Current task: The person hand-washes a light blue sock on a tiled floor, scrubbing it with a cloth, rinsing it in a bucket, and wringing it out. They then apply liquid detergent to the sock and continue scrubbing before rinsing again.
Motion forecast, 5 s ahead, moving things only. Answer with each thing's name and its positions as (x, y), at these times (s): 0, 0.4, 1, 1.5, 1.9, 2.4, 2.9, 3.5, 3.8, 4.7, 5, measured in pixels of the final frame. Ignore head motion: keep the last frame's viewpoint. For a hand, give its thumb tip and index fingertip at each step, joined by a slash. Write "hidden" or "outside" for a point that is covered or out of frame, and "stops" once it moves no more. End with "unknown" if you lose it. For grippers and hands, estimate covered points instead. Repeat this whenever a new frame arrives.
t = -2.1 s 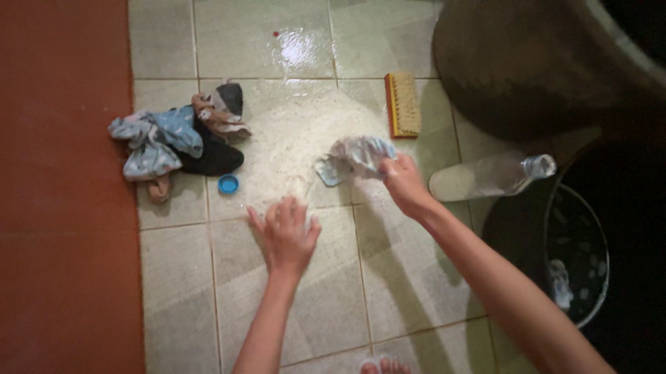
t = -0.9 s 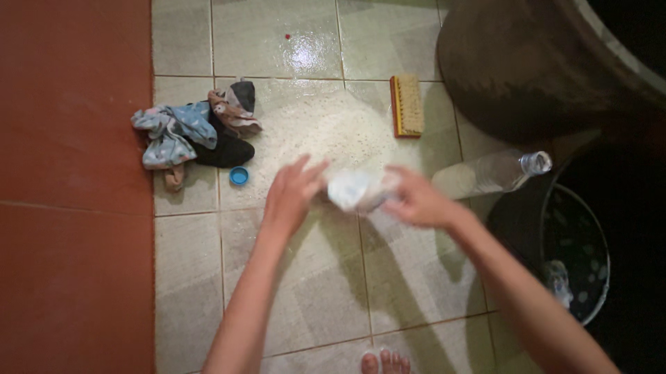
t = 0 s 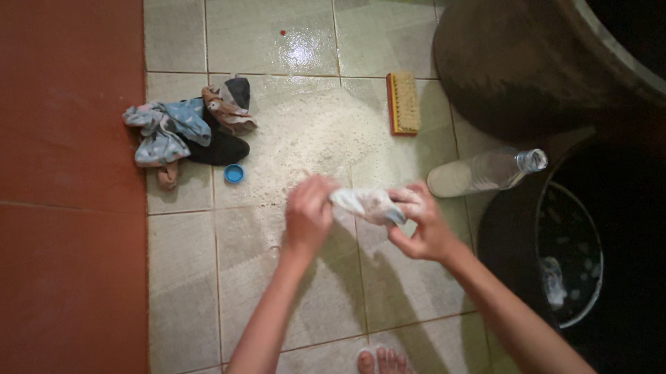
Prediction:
light blue patterned sock: (367, 205) (343, 215) (335, 185) (334, 195) (338, 199) (340, 185) (346, 180) (344, 192) (349, 188) (344, 184) (342, 185)
left hand: (328, 190)/(340, 187) (317, 227)/(328, 221) (307, 199)/(305, 185) (310, 197)/(294, 169) (320, 196)/(291, 169) (319, 196)/(291, 170) (319, 192)/(291, 167) (307, 197)/(293, 176) (304, 204)/(317, 193) (301, 198)/(305, 189) (320, 208)/(314, 194)
right hand: (392, 230)/(386, 217) (372, 253)/(366, 240) (316, 190)/(313, 166) (318, 212)/(313, 187) (316, 198)/(312, 180) (314, 202)/(314, 180) (319, 195)/(319, 166) (345, 240)/(333, 221) (393, 213)/(399, 209) (393, 165)/(401, 167) (372, 169)/(383, 174)

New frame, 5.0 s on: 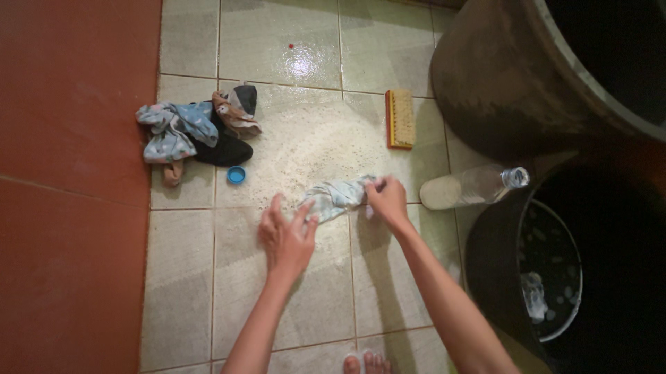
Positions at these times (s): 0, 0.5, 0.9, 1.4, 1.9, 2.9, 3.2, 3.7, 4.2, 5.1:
light blue patterned sock: (337, 197) (333, 194) (327, 187) (321, 198) (321, 190) (320, 191) (318, 188) (318, 194) (315, 196) (353, 209)
left hand: (314, 218)/(309, 204) (309, 221)/(295, 195) (311, 222)/(294, 194) (312, 224)/(296, 195) (311, 225)/(294, 197) (312, 224)/(294, 195) (311, 223)/(293, 193) (311, 224)/(290, 201) (311, 224)/(294, 194) (353, 205)/(358, 206)
right hand: (366, 183)/(377, 189) (370, 172)/(380, 177) (350, 194)/(346, 180) (328, 204)/(319, 183) (330, 197)/(317, 174) (331, 207)/(317, 184) (330, 200)/(311, 178) (325, 215)/(310, 193) (322, 218)/(310, 206) (357, 215)/(360, 204)

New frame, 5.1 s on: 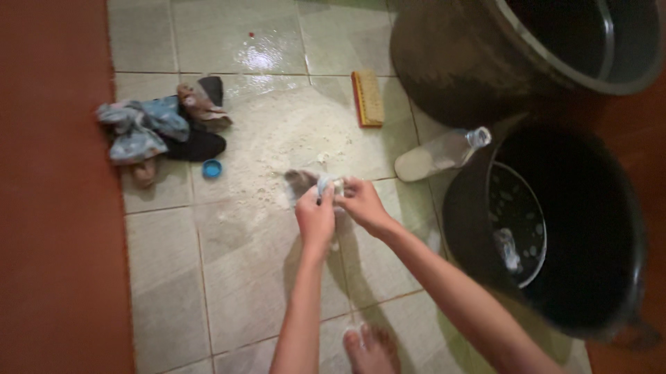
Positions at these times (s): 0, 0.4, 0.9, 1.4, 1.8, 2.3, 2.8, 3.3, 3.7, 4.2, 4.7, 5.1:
light blue patterned sock: (327, 191) (327, 203) (337, 207) (340, 217) (329, 217) (336, 217) (338, 217) (346, 206) (334, 212) (315, 200) (309, 194) (304, 186)
left hand: (326, 186)/(331, 187) (298, 200)/(318, 194) (312, 202)/(325, 201) (311, 207)/(328, 207) (304, 215)/(323, 200) (306, 205)/(329, 199) (326, 208)/(340, 203) (316, 211)/(320, 208) (318, 202)/(317, 196) (270, 199)/(281, 189) (254, 185)/(261, 175) (247, 184)/(253, 175)
right hand: (331, 196)/(333, 186) (349, 181)/(340, 181) (346, 196)/(335, 193) (349, 195)/(337, 201) (346, 196)/(340, 196) (347, 204)/(331, 203) (351, 196)/(333, 197) (361, 199)/(338, 188) (352, 206)/(334, 194) (361, 192)/(355, 189) (350, 188)/(342, 189) (359, 194)/(341, 185)

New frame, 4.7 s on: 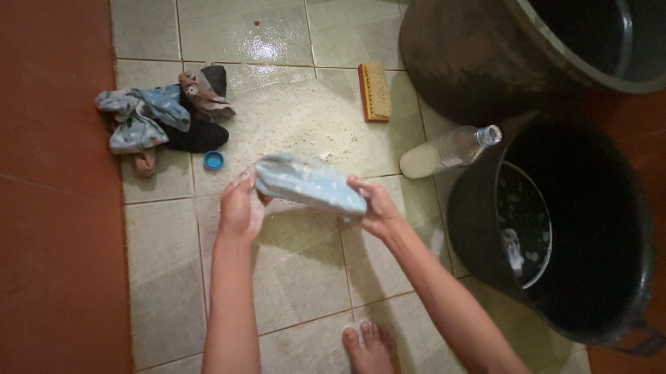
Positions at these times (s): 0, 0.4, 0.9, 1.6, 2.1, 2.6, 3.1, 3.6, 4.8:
light blue patterned sock: (309, 184) (304, 175) (292, 188) (312, 178) (308, 197) (315, 204) (323, 181) (311, 205) (327, 195)
left hand: (252, 173)/(261, 163) (246, 172)/(253, 163) (235, 174)/(241, 165) (244, 184)/(253, 179) (277, 208)/(266, 194) (288, 208)/(280, 193) (259, 177)/(262, 166) (254, 182)/(259, 175) (283, 227)/(288, 215)
right hand: (351, 180)/(344, 180) (361, 186)/(343, 176) (355, 193)/(340, 203) (371, 181)/(356, 181) (350, 186)/(338, 188) (354, 200)/(358, 195) (370, 174)/(348, 172) (345, 215)/(342, 218) (350, 185)/(356, 169)

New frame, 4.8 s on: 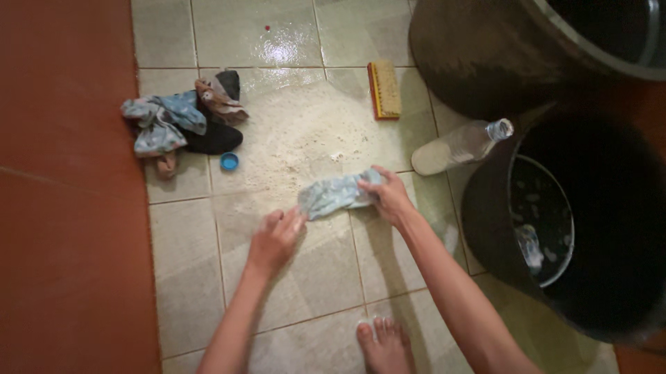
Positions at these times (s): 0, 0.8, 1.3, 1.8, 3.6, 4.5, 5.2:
light blue patterned sock: (338, 193) (324, 188) (314, 194) (325, 179) (353, 223) (125, 102) hidden
left hand: (296, 226)/(301, 214) (317, 255)/(321, 216) (318, 252)/(318, 214) (318, 254)/(319, 215) (341, 239)/(334, 240) (164, 132)/(97, 107) (557, 215)/(548, 238)
right hand: (361, 183)/(367, 167) (348, 187)/(347, 182) (329, 212)/(322, 198) (334, 183)/(333, 175) (347, 232)/(352, 235) (356, 246)/(351, 235) (530, 222)/(522, 219)

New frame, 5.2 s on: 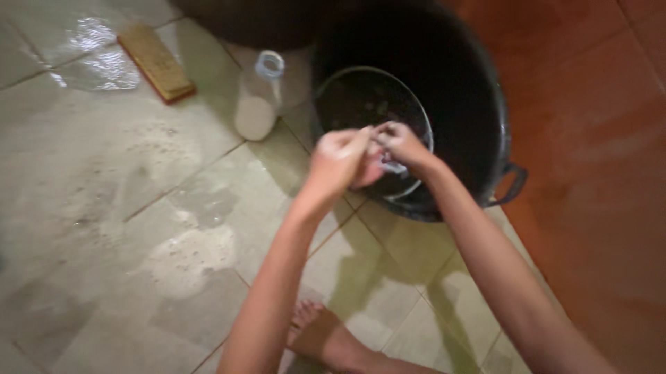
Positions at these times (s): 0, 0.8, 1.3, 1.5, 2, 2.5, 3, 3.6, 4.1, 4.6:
gray sock with blue stripes and dark toe: (393, 166) (393, 166) (393, 166) (393, 166) (393, 166) (393, 166) (362, 144) (289, 202) (176, 228) (107, 257)
left hand: (366, 129)/(373, 153) (347, 144)/(345, 148) (344, 134)/(339, 133) (347, 130)/(341, 113) (352, 119)/(340, 109) (340, 101)/(344, 106) (366, 69)/(372, 74) (236, 170)/(245, 161) (157, 232)/(169, 232) (54, 248)/(76, 254)
right hand: (375, 133)/(370, 133) (341, 136)/(345, 124) (386, 99)/(377, 105) (379, 93)/(364, 100) (389, 93)/(374, 97) (386, 104)/(371, 111) (370, 137)/(368, 134) (295, 196)/(292, 188) (192, 196)/(186, 185) (169, 204)/(179, 207)

